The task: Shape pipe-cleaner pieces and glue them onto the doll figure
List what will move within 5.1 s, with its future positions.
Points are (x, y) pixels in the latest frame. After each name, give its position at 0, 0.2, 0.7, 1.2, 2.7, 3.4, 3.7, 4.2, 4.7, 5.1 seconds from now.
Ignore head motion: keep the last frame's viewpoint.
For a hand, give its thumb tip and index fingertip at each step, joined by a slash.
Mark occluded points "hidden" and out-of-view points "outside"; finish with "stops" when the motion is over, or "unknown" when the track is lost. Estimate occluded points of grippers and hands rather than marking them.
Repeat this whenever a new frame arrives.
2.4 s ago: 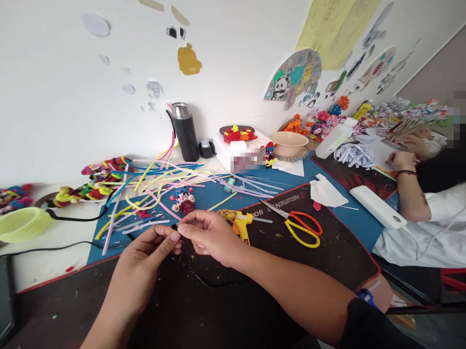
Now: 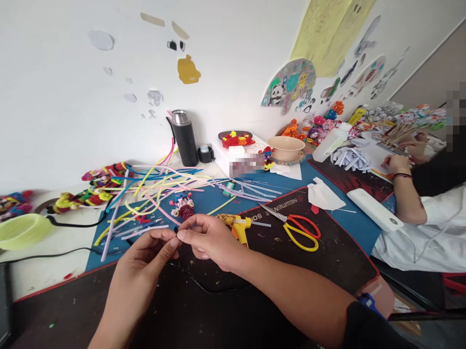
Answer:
left hand: (179, 236)/(174, 237) (180, 236)/(174, 236) (179, 237)/(176, 240) (179, 236)/(178, 242) (179, 241)/(176, 250) (185, 240)/(184, 248) (184, 240)/(183, 247) (177, 236)/(174, 246) stops
right hand: (168, 236)/(181, 232) (167, 236)/(182, 232) (167, 239)/(182, 232) (167, 235)/(181, 232) (176, 230)/(172, 242) (172, 233)/(182, 232) (169, 234)/(183, 232) (175, 227)/(185, 229) (168, 237)/(181, 232) (168, 233)/(182, 232)

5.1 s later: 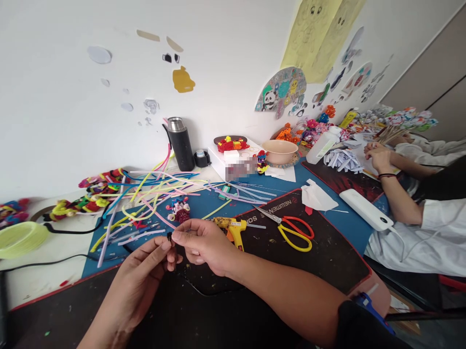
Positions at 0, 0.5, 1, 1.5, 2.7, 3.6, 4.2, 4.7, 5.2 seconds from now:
small black pipe-cleaner piece: (170, 237) (170, 236) (162, 233) (160, 232) (163, 234) (166, 236) (167, 237) (178, 244) (169, 240)
yellow hot glue gun: (234, 227) (234, 227) (234, 227) (234, 227) (234, 227) (233, 228) (228, 227) (197, 225) (186, 225)
left hand: (173, 240)/(172, 252) (174, 240)/(173, 253) (167, 237)/(165, 250) (166, 237)/(164, 247) (167, 240)/(166, 246) (170, 242)/(169, 248) (173, 243)/(173, 249) (181, 250)/(182, 252) (170, 245)/(173, 245)
right hand: (163, 236)/(177, 235) (162, 240)/(176, 236) (170, 230)/(177, 235) (177, 232)/(194, 241) (209, 248)/(219, 256) (227, 250)/(243, 244) (231, 241)/(242, 243) (195, 236)/(210, 236) (191, 229)/(200, 230)

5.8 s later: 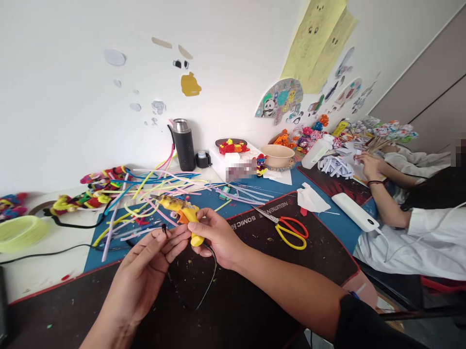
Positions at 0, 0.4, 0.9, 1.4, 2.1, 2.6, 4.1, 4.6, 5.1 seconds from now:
small black pipe-cleaner piece: (164, 228) (164, 228) (168, 233) (155, 227) (150, 223) stops
yellow hot glue gun: (186, 212) (186, 208) (185, 210) (191, 194) (200, 204) (197, 211) stops
left hand: (166, 232)/(169, 233) (165, 231)/(169, 233) (168, 236)/(170, 237) (158, 229)/(161, 231) (157, 225)/(155, 230) stops
right hand: (187, 222)/(198, 219) (186, 219)/(197, 216) (188, 220)/(189, 225) (192, 199)/(191, 218) (202, 203)/(188, 223) (194, 211)/(195, 235) (194, 215)/(197, 240) stops

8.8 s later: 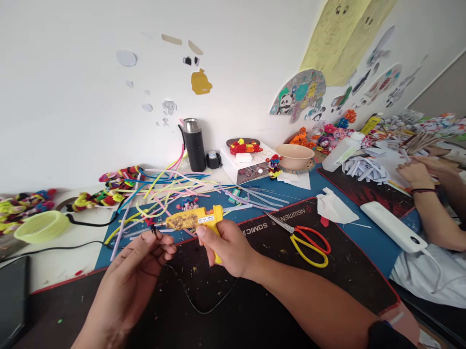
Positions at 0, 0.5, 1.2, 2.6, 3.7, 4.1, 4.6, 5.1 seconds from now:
long pink pipe cleaner: (167, 211) (167, 211) (167, 211) (167, 211) (167, 211) (167, 211) (167, 211) (158, 220)
yellow hot glue gun: (202, 219) (202, 220) (202, 220) (202, 220) (239, 238) (237, 240) (237, 235) (237, 235)
right hand: (194, 224)/(204, 251) (193, 226)/(205, 252) (194, 225)/(205, 252) (196, 225)/(201, 252) (234, 228)/(237, 252) (239, 243)/(253, 261) (202, 247)/(201, 246) (198, 245)/(195, 246)

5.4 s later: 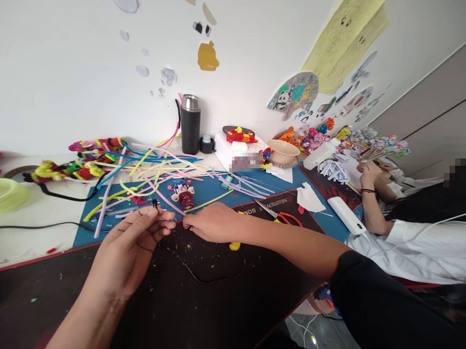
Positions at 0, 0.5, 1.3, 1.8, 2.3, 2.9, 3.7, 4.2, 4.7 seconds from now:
small black pipe-cleaner piece: (155, 204) (156, 204) (162, 204) (166, 206) (169, 207) (169, 207) stops
long pink pipe cleaner: (162, 197) (163, 198) (171, 184) (174, 183) (175, 183) stops
left hand: (163, 209)/(159, 212) (164, 209)/(161, 212) (170, 209)/(166, 214) (173, 212)/(170, 215) (173, 212)/(170, 215) (174, 212)/(170, 215) stops
right hand: (190, 227)/(187, 228) (191, 230)/(188, 231) (168, 206)/(175, 204) (168, 206)/(176, 204) (168, 206)/(176, 206) (167, 206)/(176, 207) (169, 207)/(177, 209) (173, 202)/(181, 206) (172, 206)/(179, 207)

